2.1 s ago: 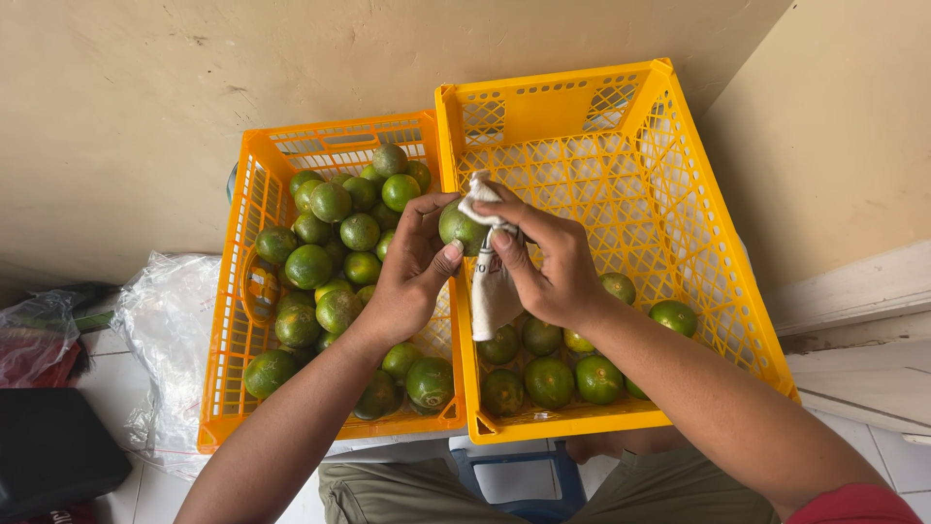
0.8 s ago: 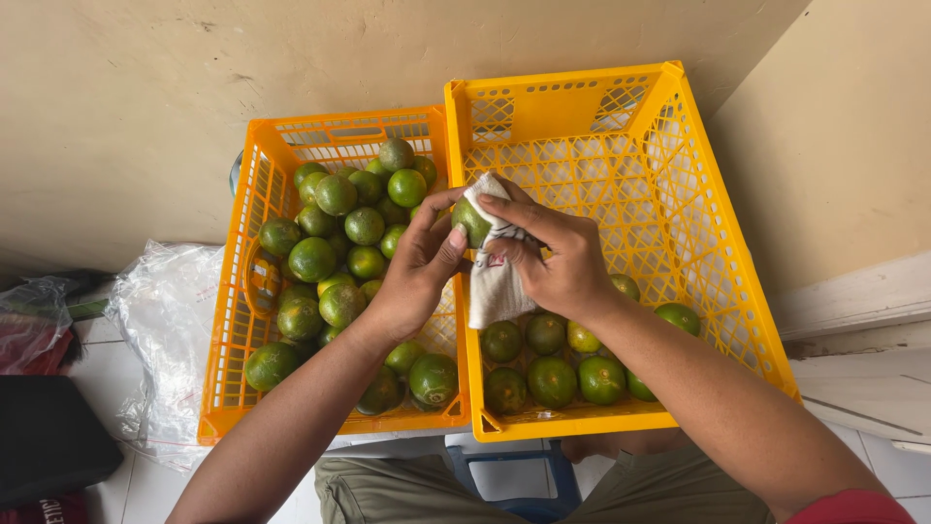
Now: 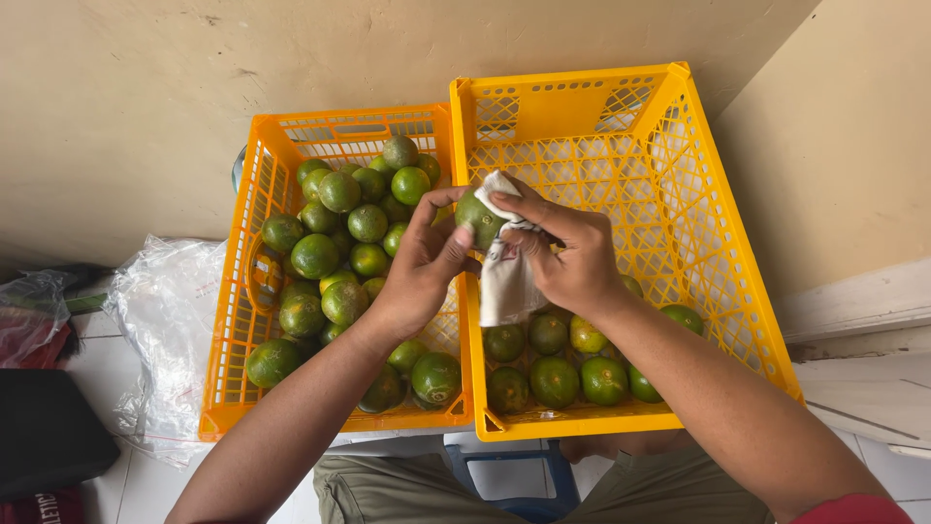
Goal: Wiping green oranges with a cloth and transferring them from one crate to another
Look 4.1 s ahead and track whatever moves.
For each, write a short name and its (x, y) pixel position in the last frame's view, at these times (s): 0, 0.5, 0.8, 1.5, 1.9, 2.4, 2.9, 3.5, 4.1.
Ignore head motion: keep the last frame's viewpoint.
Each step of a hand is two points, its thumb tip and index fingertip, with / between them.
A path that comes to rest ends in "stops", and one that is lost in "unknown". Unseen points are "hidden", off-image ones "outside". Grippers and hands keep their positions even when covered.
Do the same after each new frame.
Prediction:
green orange: (479, 218) (478, 221) (471, 223) (465, 217) (471, 225) (471, 228) (476, 232) (473, 227) (434, 198)
white printed cloth: (506, 255) (501, 254) (495, 250) (495, 247) (498, 248) (501, 249) (505, 250) (504, 244) (530, 217)
left hand: (466, 230)/(470, 193) (482, 234)/(475, 188) (475, 233)/(459, 199) (475, 234)/(461, 185) (482, 237)/(475, 186) (486, 244)/(468, 204) (471, 229)/(478, 200) (490, 248)/(469, 196) (443, 201)/(426, 168)
right hand: (507, 227)/(494, 194) (498, 237)/(482, 214) (489, 251)/(478, 204) (478, 262)/(474, 194) (476, 262)/(470, 207) (482, 264)/(479, 204) (482, 266)/(477, 209) (480, 258)/(473, 207) (531, 198)/(535, 184)

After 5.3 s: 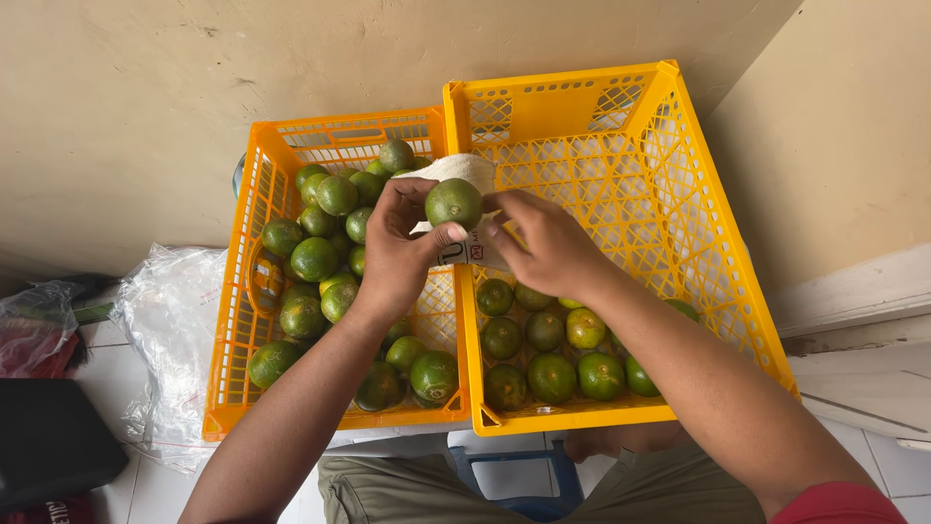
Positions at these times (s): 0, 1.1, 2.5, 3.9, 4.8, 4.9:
green orange: (452, 205) (628, 245) (656, 282) (655, 273) stops
white printed cloth: (468, 196) (449, 210) (449, 210) (437, 210) (515, 184) (528, 185)
pale mottled green orange: (339, 301) (339, 301) (339, 301) hidden (465, 181) (488, 179)
left hand: (465, 224)/(432, 188) (578, 312)/(579, 273) (591, 321)/(588, 279) (379, 288)/(365, 273) (462, 150)/(459, 154) (468, 162)/(481, 155)
right hand: (485, 224)/(473, 202) (628, 251)/(622, 229) (655, 292)/(635, 266) (447, 291)/(433, 207) (546, 133)/(530, 140) (559, 135)/(551, 133)

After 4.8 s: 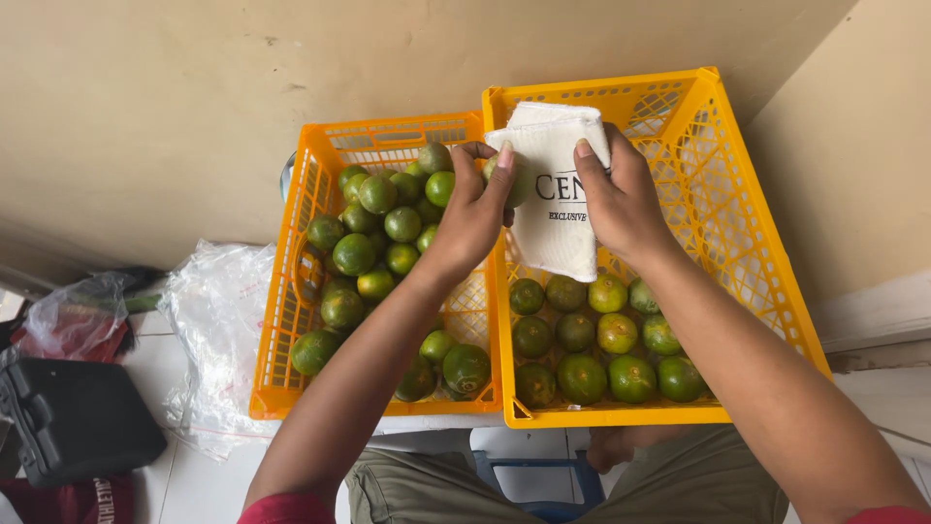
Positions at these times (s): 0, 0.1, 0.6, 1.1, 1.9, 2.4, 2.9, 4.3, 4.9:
white printed cloth: (553, 188) (565, 189) (553, 216) (562, 230) (554, 209) (551, 204) (548, 211) (549, 219) (545, 210)
pale mottled green orange: (508, 179) (530, 178) (530, 181) (538, 192) (534, 179) (529, 172) (528, 180) stops
left hand: (506, 151)/(500, 155) (511, 162)/(521, 157) (532, 193)/(529, 156) (555, 217)/(534, 169) (527, 195)/(529, 162) (521, 188)/(520, 157) (511, 192)/(518, 166) (506, 185)/(518, 166) (517, 190)/(513, 159)
right hand: (588, 138)/(572, 145) (602, 140)/(593, 139) (557, 199)/(557, 158) (569, 186)/(547, 144) (550, 199)/(547, 154) (547, 201)/(542, 161) (544, 202)/(537, 165) (541, 214)/(543, 167) (538, 200)/(547, 145)

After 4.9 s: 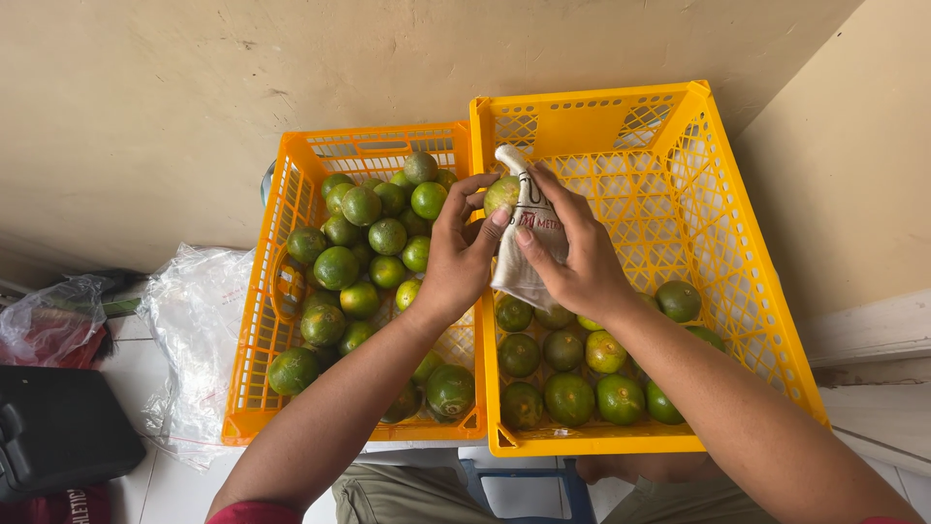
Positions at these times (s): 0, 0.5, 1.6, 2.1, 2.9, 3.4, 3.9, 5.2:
left hand: (501, 210)/(496, 177) (522, 222)/(505, 186) (493, 206)/(501, 204) (512, 220)/(512, 174) (499, 207)/(509, 188) (502, 213)/(502, 184) (499, 210)/(513, 194) (515, 223)/(513, 175)
right hand: (520, 225)/(528, 166) (553, 203)/(535, 179) (521, 247)/(517, 194) (534, 234)/(534, 187) (532, 230)/(533, 177) (541, 221)/(543, 173) (546, 216)/(543, 175) (532, 225)/(528, 182)

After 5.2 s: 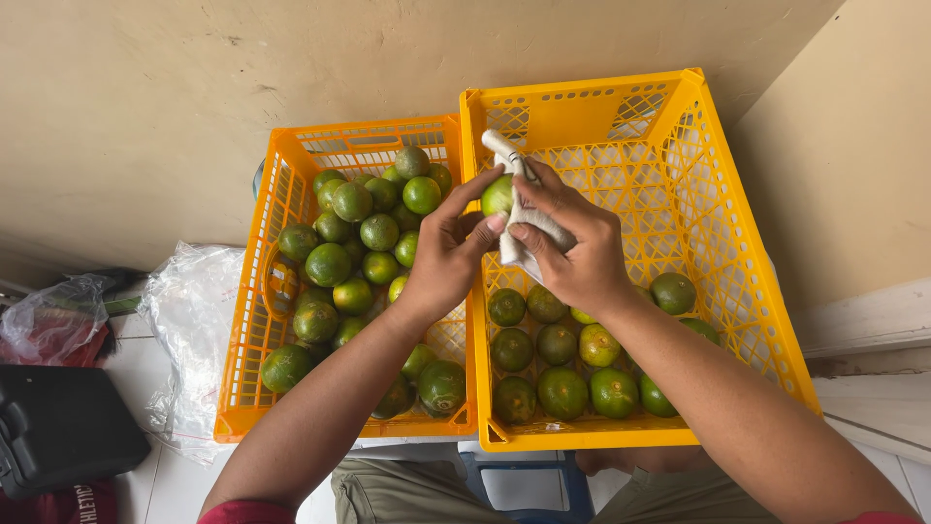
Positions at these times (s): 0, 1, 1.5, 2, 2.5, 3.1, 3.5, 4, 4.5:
white printed cloth: (525, 214) (528, 240) (524, 217) (522, 219) (525, 234) (529, 244) (526, 248) (529, 241) (523, 246)
left hand: (505, 217)/(502, 168) (500, 217)/(499, 188) (480, 203)/(486, 172) (501, 209)/(497, 170) (499, 217)/(496, 178) (501, 219)/(506, 177) (501, 220)/(509, 175) (506, 221)/(515, 178) (502, 221)/(510, 172)

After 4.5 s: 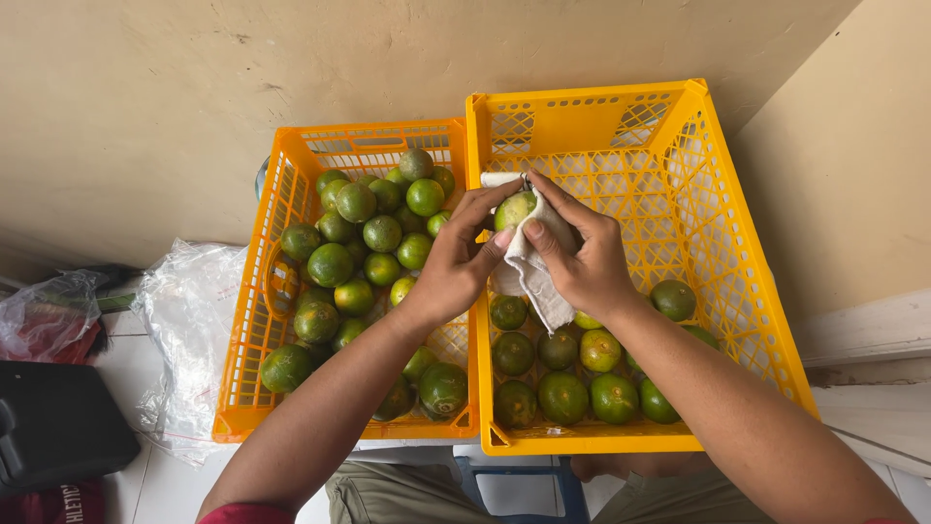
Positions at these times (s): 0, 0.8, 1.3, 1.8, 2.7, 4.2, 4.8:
left hand: (508, 224)/(517, 176) (507, 218)/(517, 194) (479, 198)/(505, 196) (492, 201)/(510, 179) (507, 217)/(509, 178) (513, 223)/(516, 177) (516, 224)/(521, 181)
right hand: (533, 224)/(532, 175) (523, 231)/(518, 182) (527, 229)/(526, 181) (523, 230)/(524, 180) (518, 239)/(517, 183) (535, 238)/(536, 182) (529, 237)/(530, 176)

